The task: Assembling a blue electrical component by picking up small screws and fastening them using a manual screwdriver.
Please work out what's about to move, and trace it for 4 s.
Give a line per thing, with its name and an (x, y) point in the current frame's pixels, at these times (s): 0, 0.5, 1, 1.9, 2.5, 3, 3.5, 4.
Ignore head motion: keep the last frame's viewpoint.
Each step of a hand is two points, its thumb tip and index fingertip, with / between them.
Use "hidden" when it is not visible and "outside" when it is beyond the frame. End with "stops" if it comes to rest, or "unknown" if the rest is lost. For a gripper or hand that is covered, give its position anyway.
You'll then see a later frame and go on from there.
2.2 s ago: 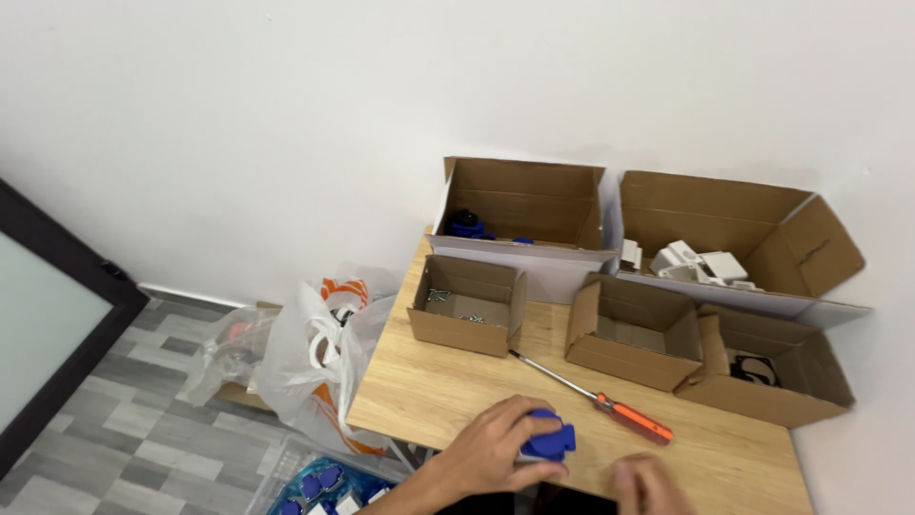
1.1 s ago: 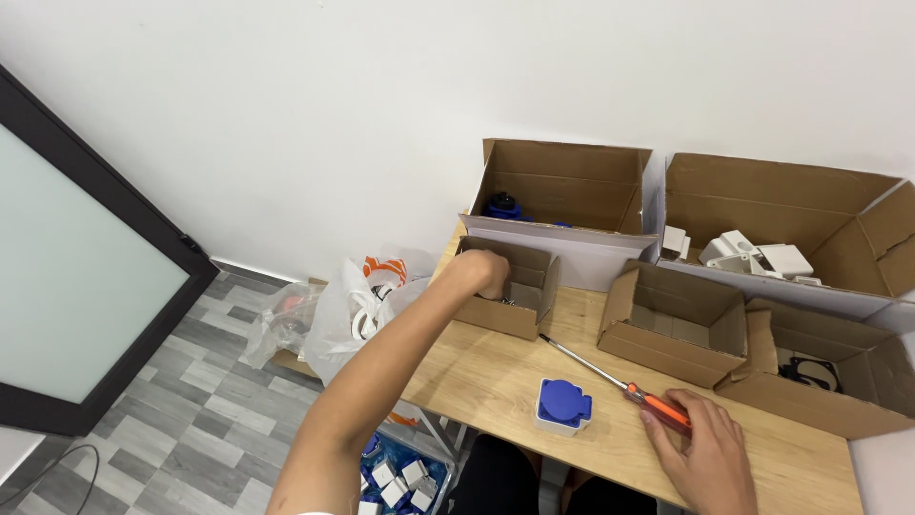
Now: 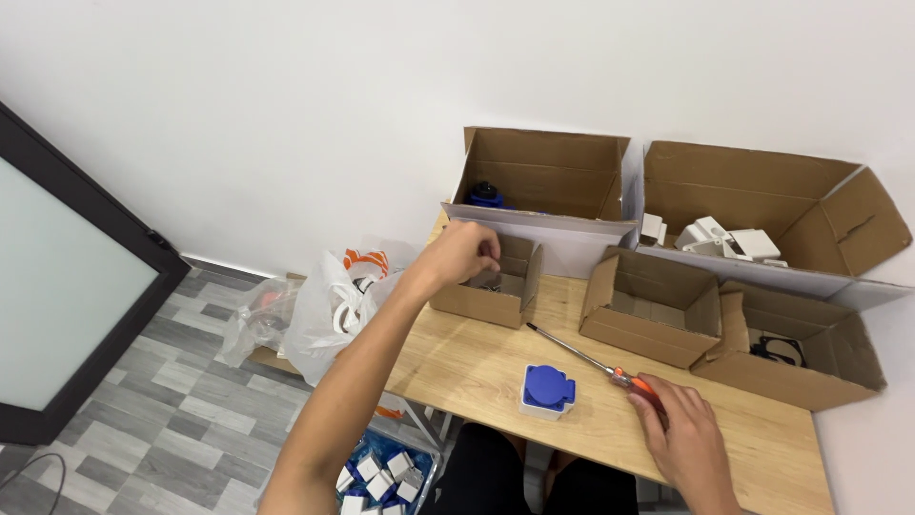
blue and white electrical socket: (546, 389) (546, 389) (546, 389) (546, 389) (544, 389) (560, 376) stops
orange-handled screwdriver: (616, 375) (637, 419) (611, 443) (614, 458) (698, 441) (641, 343) (612, 313) (600, 308)
small silver screw: hidden hidden (492, 355) (495, 376) (559, 404) (568, 376) (571, 356) (571, 356)
left hand: (491, 265)/(492, 263) (496, 323)/(491, 320) (489, 350)/(489, 352) (495, 373)/(498, 374) (531, 396)/(530, 359) (572, 397)/(577, 349) (574, 385)/(582, 347) (579, 383)/(583, 348)
right hand: (633, 405)/(642, 380) (661, 457)/(667, 435) (643, 483)/(647, 456) (654, 499)/(654, 471) (800, 494)/(817, 455) (708, 379)/(777, 334) (645, 336)/(682, 287) (637, 323)/(652, 277)

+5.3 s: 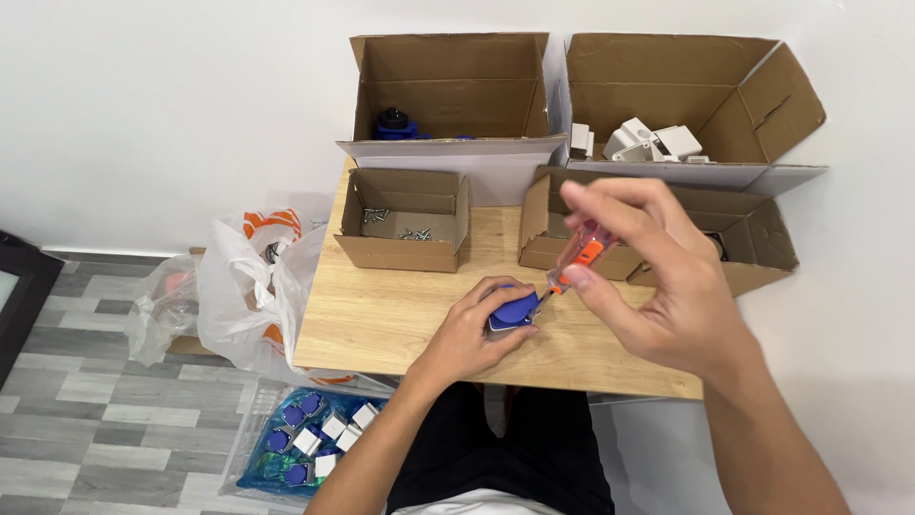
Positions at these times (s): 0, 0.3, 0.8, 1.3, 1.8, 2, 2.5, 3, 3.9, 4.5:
right hand: (572, 265)/(571, 194) (572, 261)/(575, 192) (551, 262)/(565, 199) (557, 257)/(560, 202) (586, 249)/(566, 175) (578, 256)/(567, 202) (539, 267)/(553, 203) (552, 279)/(556, 215) (545, 270)/(551, 209) (578, 270)/(554, 202)

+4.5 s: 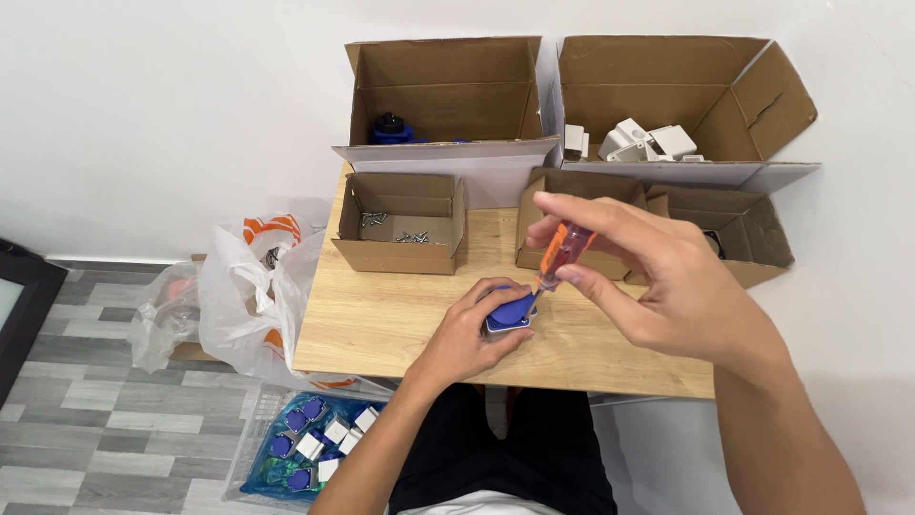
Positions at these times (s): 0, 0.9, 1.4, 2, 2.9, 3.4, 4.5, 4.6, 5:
orange-handled screwdriver: (550, 275) (545, 274) (544, 276) (551, 279) (570, 270) (575, 287) (446, 201) (437, 208) (449, 225)
right hand: (567, 268)/(542, 202) (547, 270)/(535, 203) (548, 266)/(538, 189) (542, 268)/(539, 215) (557, 246)/(592, 190) (589, 257)/(620, 226) (475, 195)/(494, 166) (458, 198)/(483, 169) (462, 215)/(480, 190)

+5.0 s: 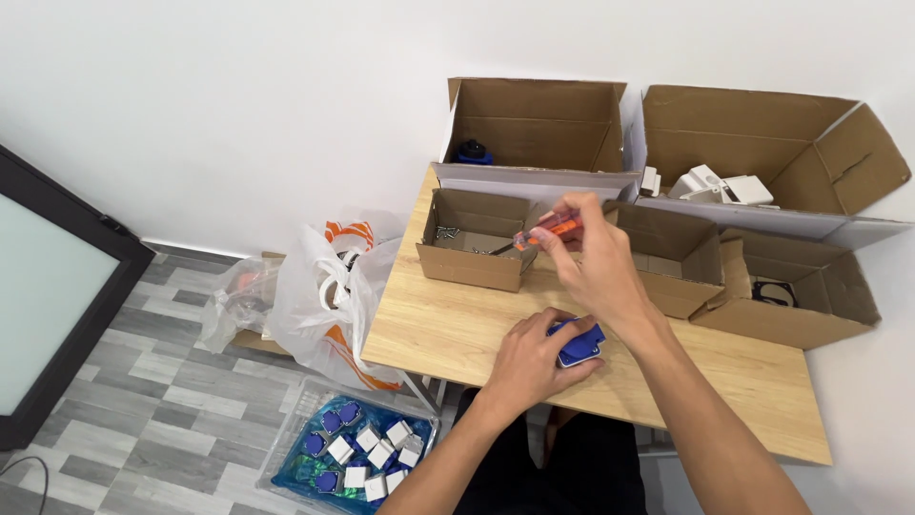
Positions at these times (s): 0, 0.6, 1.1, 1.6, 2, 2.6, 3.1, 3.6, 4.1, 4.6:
orange-handled screwdriver: (526, 239) (632, 250) (605, 261) (614, 269) (615, 317) (606, 380) (666, 443) (646, 459) (551, 440) (511, 308)
small silver screw: hidden (510, 226) (490, 229) (497, 228) (479, 257) (471, 295) (508, 388) (523, 378) (543, 364) (571, 345)
left hand: (593, 361)/(593, 321) (566, 341)/(554, 301) (500, 240)/(497, 221) (496, 231)/(494, 223) (473, 260)/(477, 252) (466, 292)/(474, 290) (511, 391)/(517, 386) (596, 493)/(599, 467) (554, 456)/(530, 388) (502, 323)/(443, 256)
right hand: (539, 231)/(559, 210) (688, 258)/(720, 257) (659, 271)/(692, 268) (663, 286)/(693, 283) (671, 346)/(700, 342) (650, 423)/(702, 435) (737, 477)/(809, 468) (648, 473)/(687, 430) (545, 448)/(539, 400) (559, 370)/(560, 309)

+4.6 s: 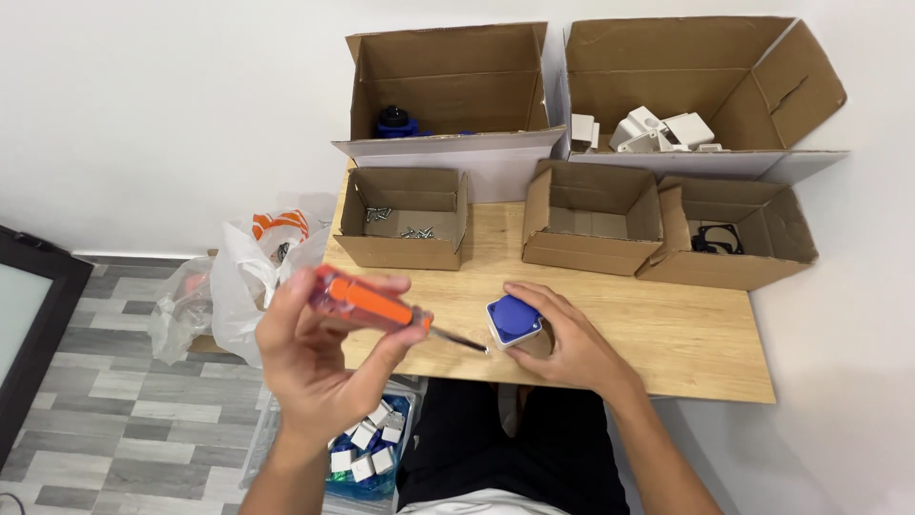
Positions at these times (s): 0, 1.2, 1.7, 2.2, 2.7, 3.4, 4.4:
orange-handled screwdriver: (417, 319) (507, 270) (503, 266) (510, 279) (517, 285) (513, 272) (514, 274)
small silver screw: (489, 352) (515, 317) (509, 320) (509, 325) stops
left hand: (418, 331)/(313, 277) (533, 292)/(499, 212) (521, 248)/(492, 219) (438, 266)/(499, 283) (523, 255)/(513, 260) (548, 284)/(534, 228) (549, 284)/(537, 231)
right hand: (509, 352)/(505, 288) (515, 335)/(526, 277) stops

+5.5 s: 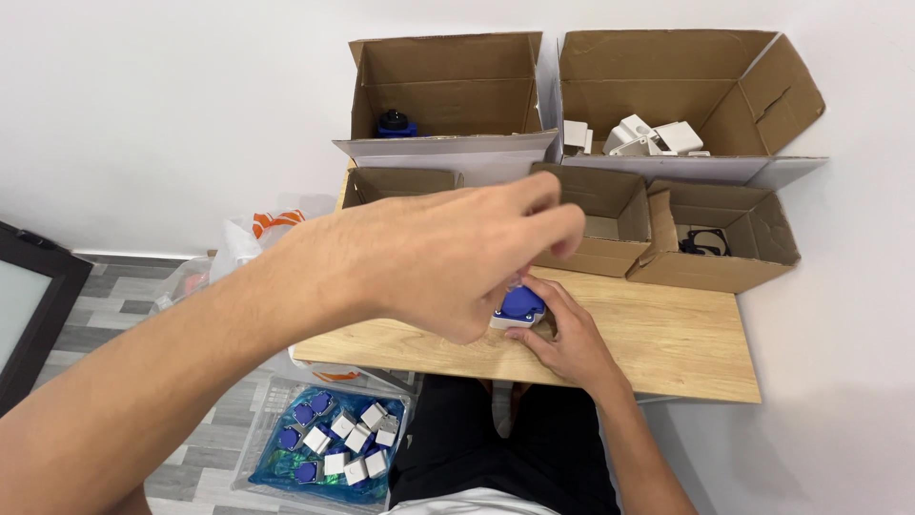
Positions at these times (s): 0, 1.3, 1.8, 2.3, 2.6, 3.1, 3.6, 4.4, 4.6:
orange-handled screwdriver: (512, 282) hidden (494, 304) (517, 258) (514, 269) (509, 289) (497, 295) (495, 264) (494, 283)
left hand: (475, 292)/(534, 269) (572, 268)/(538, 213) (467, 256)/(522, 253) (551, 273)/(542, 205) (554, 253)/(530, 230) (482, 287)/(509, 287) (529, 256)/(531, 244) (537, 224)/(492, 211) (494, 241)/(514, 235)

